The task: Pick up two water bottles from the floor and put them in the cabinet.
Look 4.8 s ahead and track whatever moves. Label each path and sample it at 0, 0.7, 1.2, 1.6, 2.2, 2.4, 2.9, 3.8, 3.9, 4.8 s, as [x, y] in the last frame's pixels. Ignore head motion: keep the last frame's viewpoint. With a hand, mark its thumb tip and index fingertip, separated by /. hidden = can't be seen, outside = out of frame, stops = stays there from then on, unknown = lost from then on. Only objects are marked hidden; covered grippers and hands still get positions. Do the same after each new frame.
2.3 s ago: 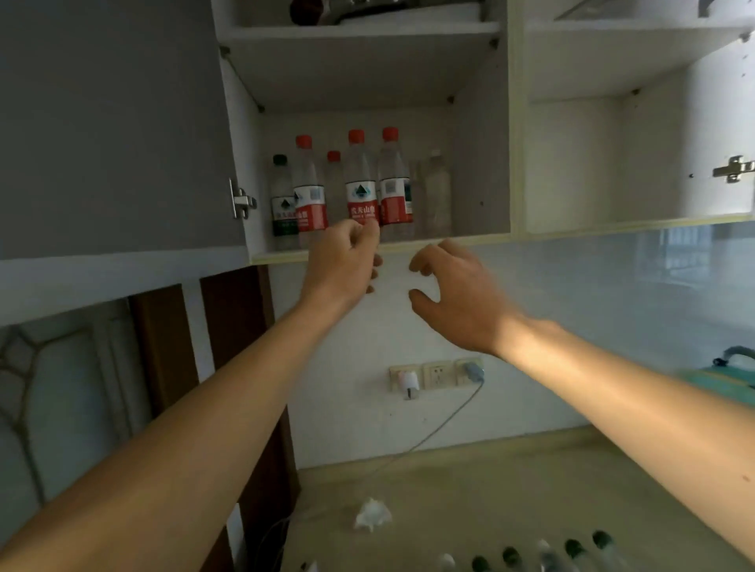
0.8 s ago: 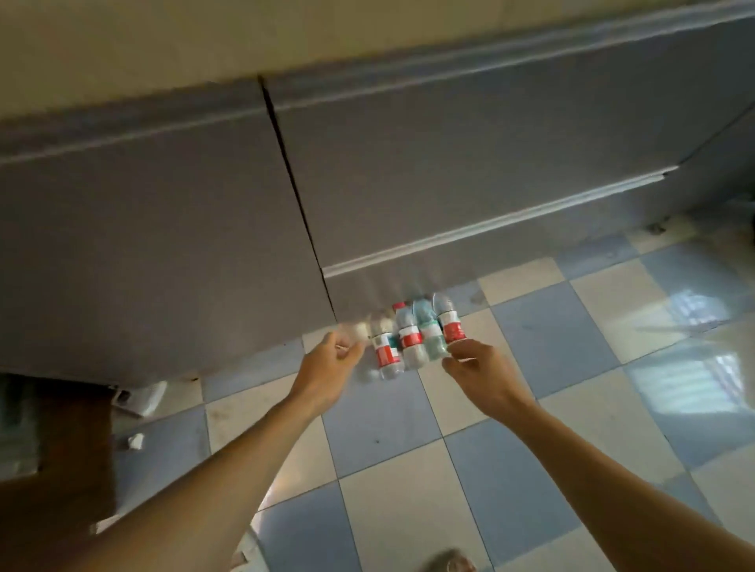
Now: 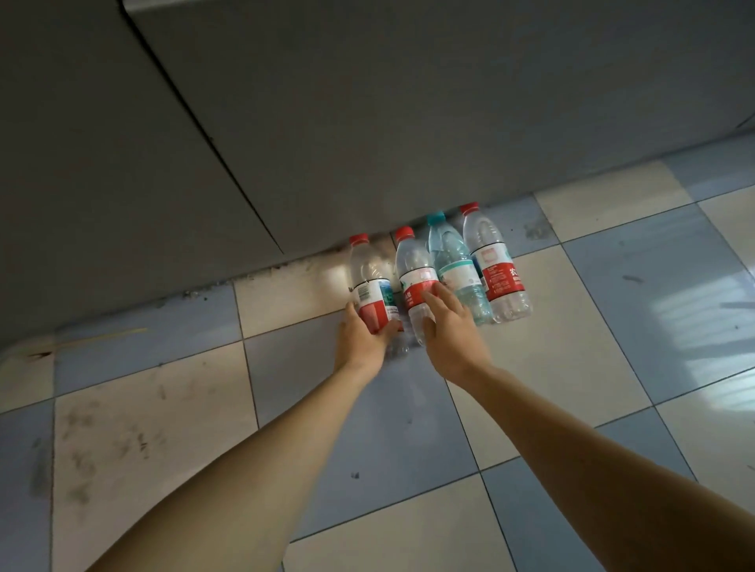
red-capped bottle with landscape picture label: [374, 295] [321, 376] [306, 379] [288, 348] [271, 329] [272, 331] [282, 327] hidden hidden hidden
red-capped bottle with red and white label: [418, 283] [363, 366] [349, 369] [342, 328] [341, 327] [352, 323] [355, 322] hidden hidden hidden
left hand: [398, 320]/[364, 303] [331, 364]/[301, 351] [326, 328]/[300, 315] [305, 315]/[272, 279] [301, 332]/[252, 294] [301, 338]/[258, 301] [316, 346]/[283, 312] unknown
right hand: [425, 319]/[425, 288] [370, 363]/[378, 334] [337, 321]/[338, 326] [330, 307]/[334, 265] [329, 328]/[345, 289] [335, 362]/[360, 298] [336, 357]/[348, 311] unknown

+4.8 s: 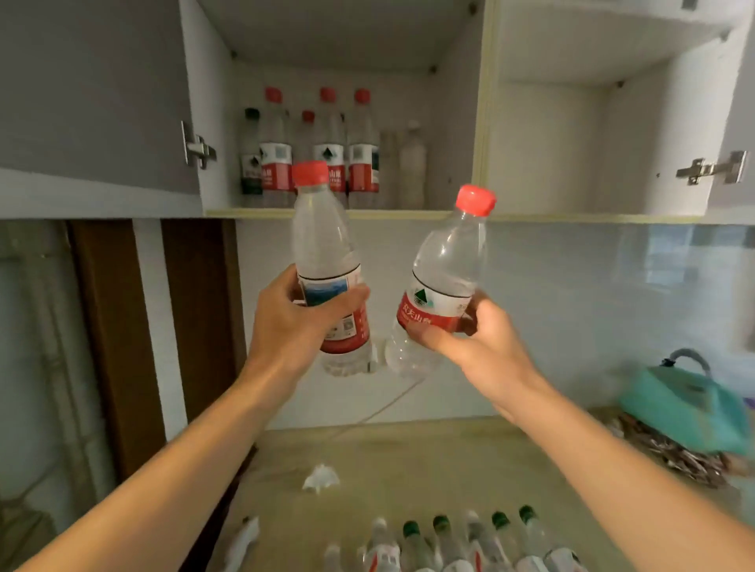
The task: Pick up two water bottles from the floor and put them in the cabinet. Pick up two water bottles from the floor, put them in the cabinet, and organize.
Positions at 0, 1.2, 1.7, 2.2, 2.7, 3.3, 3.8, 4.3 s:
red-capped bottle with landscape picture label: [332, 274] [337, 151] [346, 153] [348, 151] [348, 151] hidden hidden hidden
red-capped bottle with red and white label: [440, 283] [396, 158] [392, 158] [392, 155] [392, 155] hidden hidden hidden
left hand: [363, 292]/[332, 262] [356, 149]/[323, 143] [363, 156]/[326, 148] [358, 158]/[342, 164] [446, 311]/[421, 347] outside outside outside
right hand: [410, 327]/[427, 298] [381, 172]/[386, 162] [377, 172]/[382, 161] [399, 175]/[404, 170] [514, 347]/[532, 388] outside outside outside

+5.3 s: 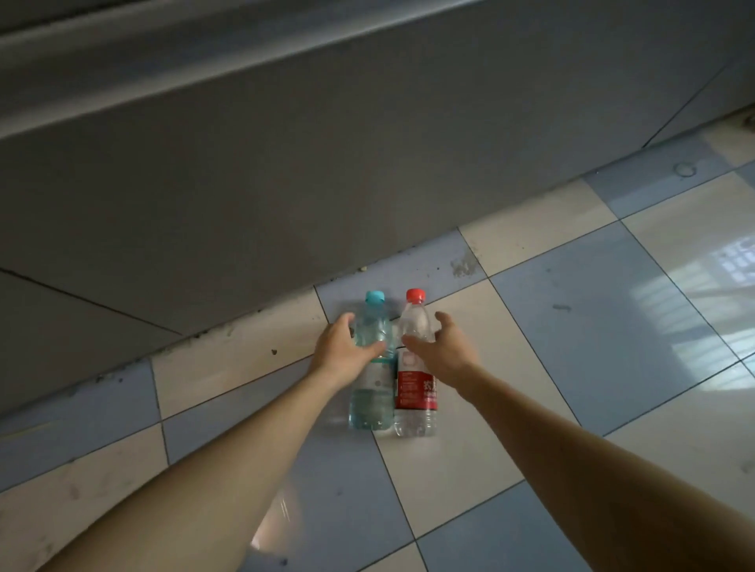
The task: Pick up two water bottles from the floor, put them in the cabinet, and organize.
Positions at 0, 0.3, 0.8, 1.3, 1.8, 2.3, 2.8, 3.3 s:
teal water bottle: [373, 362] [372, 362] [354, 312] [349, 337] [349, 330] [247, 276] hidden hidden
red-capped bottle with red and white label: [415, 363] [414, 363] [421, 302] [416, 314] [414, 315] [484, 175] hidden hidden
left hand: [387, 343]/[357, 316] [395, 329]/[373, 306] [380, 320]/[350, 274] [377, 354]/[346, 306] [376, 354]/[341, 318] [335, 377]/[228, 248] unknown
right hand: [404, 336]/[434, 310] [400, 325]/[415, 319] [407, 311]/[438, 271] [399, 343]/[436, 288] [390, 346]/[417, 306] [373, 359]/[441, 250] unknown

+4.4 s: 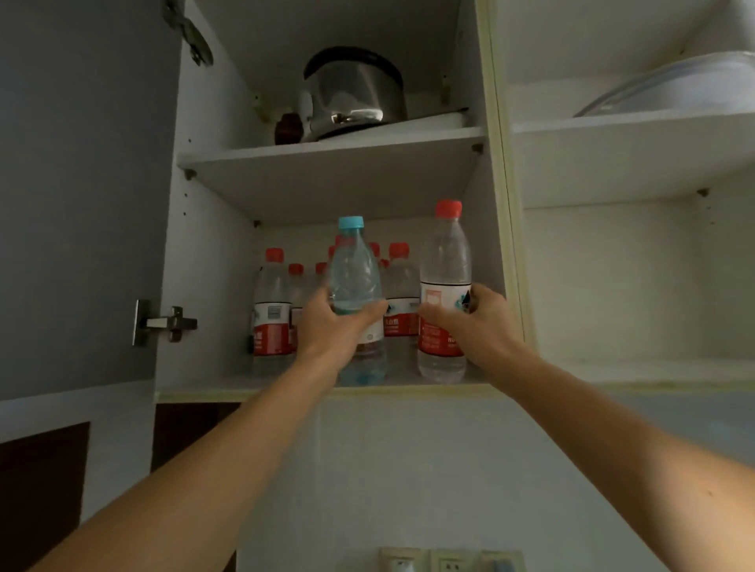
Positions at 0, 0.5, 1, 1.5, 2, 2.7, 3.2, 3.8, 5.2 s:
red-capped bottle with landscape picture label: hidden [319, 309] [319, 309] [319, 309] [328, 307] [335, 309] [337, 311] stops
teal water bottle: [355, 302] [379, 309] [410, 309] stops
red-capped bottle with red and white label: [445, 295] [444, 303] [456, 304] stops
red-capped bottle with barcode label: [272, 314] [272, 314] [272, 314] [272, 314] [272, 310] [272, 315] [242, 317] stops
red-capped bottle with red and white label: hidden [323, 313] [323, 313] [323, 313] [323, 313] [323, 313] [323, 313] [323, 313] [285, 317]
left hand: [387, 295]/[357, 280] [389, 337]/[344, 278] [411, 341]/[381, 297] [406, 319]/[393, 286] [293, 309]/[253, 273] [294, 339]/[283, 270] [266, 339]/[260, 272] [308, 307]/[297, 269] [310, 328]/[293, 259]
right hand: [420, 303]/[444, 293] [417, 320]/[444, 305] [431, 333]/[471, 299] [433, 325]/[464, 294] [318, 329]/[353, 281] [332, 342]/[361, 284] [333, 341]/[364, 286] stops

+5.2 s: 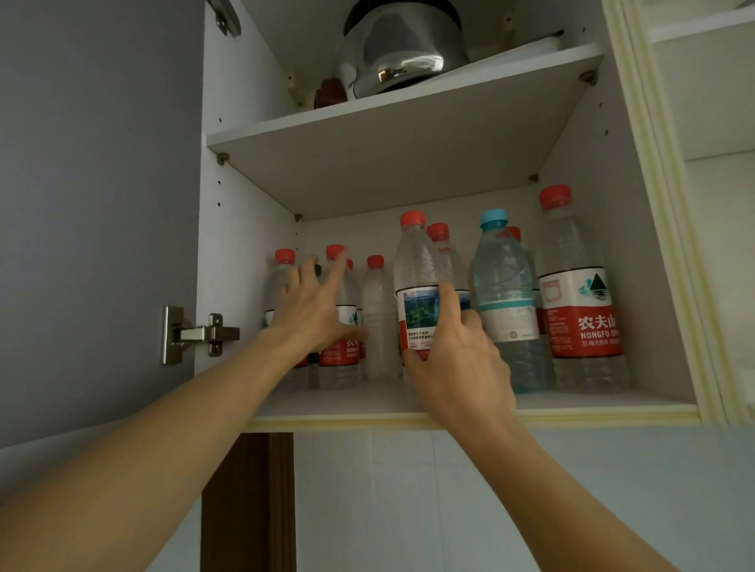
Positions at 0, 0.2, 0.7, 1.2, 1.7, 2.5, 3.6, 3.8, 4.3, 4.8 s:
red-capped bottle with landscape picture label: [419, 307] [420, 307] [420, 305] [390, 307] [371, 314] [363, 317] [359, 317] [360, 317] [361, 306] [361, 306]
red-capped bottle with barcode label: [449, 287] [449, 287] [449, 287] [449, 287] [441, 304] [427, 311] [401, 314] [394, 315] [403, 312] [403, 312]
left hand: [368, 332]/[343, 249] [367, 337]/[355, 268] [355, 337]/[345, 268] [403, 298]/[377, 258] [389, 314]/[373, 240] [385, 324]/[372, 262] [384, 325]/[368, 264] [378, 318]/[359, 262] [451, 271]/[421, 220] [530, 305]/[497, 214]
right hand: [409, 344]/[447, 277] [410, 344]/[448, 276] [409, 344]/[447, 275] [392, 344]/[408, 294] [417, 356]/[442, 288] [411, 335]/[429, 315] [397, 335]/[402, 318] [400, 322]/[401, 306] [536, 313]/[545, 262] [548, 318]/[595, 256]

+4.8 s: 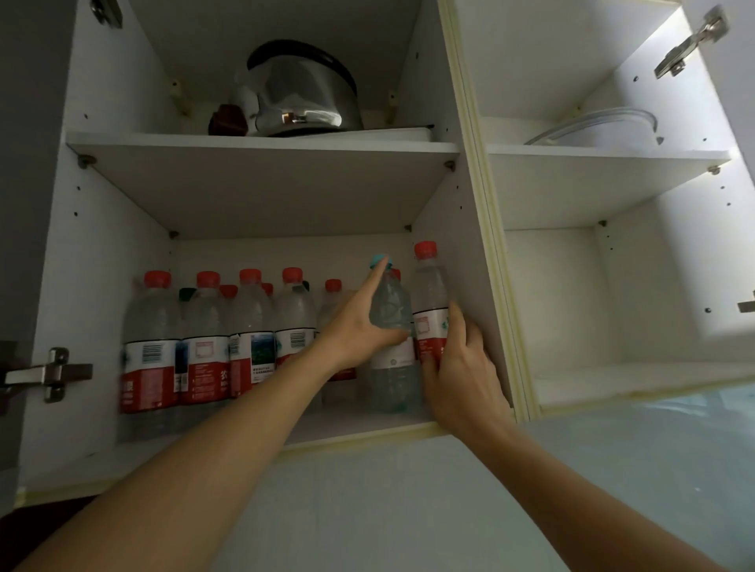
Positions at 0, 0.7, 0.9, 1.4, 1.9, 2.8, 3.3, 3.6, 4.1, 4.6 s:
red-capped bottle with red and white label: hidden [399, 336] [399, 336] [400, 336] [376, 339] stops
teal water bottle: [390, 335] [339, 343] stops
red-capped bottle with red and white label: [433, 323] [433, 322] [434, 321] [434, 321] [436, 318] [436, 320] [421, 330] [414, 331] stops
left hand: [408, 336]/[385, 258] [360, 336]/[346, 279] [363, 336]/[347, 280] [415, 303]/[395, 252] [387, 307]/[388, 280] [389, 321]/[386, 272] [370, 373]/[359, 292] [370, 373]/[358, 293] [384, 384]/[376, 294] [390, 380]/[378, 300]
right hand: [422, 347]/[454, 299] [426, 347]/[454, 301] [426, 348]/[454, 301] [426, 354]/[456, 299] [422, 353]/[455, 299] [424, 354]/[454, 302] [415, 361]/[435, 330] [403, 361]/[424, 333] [410, 372]/[425, 331] [405, 372]/[424, 330]

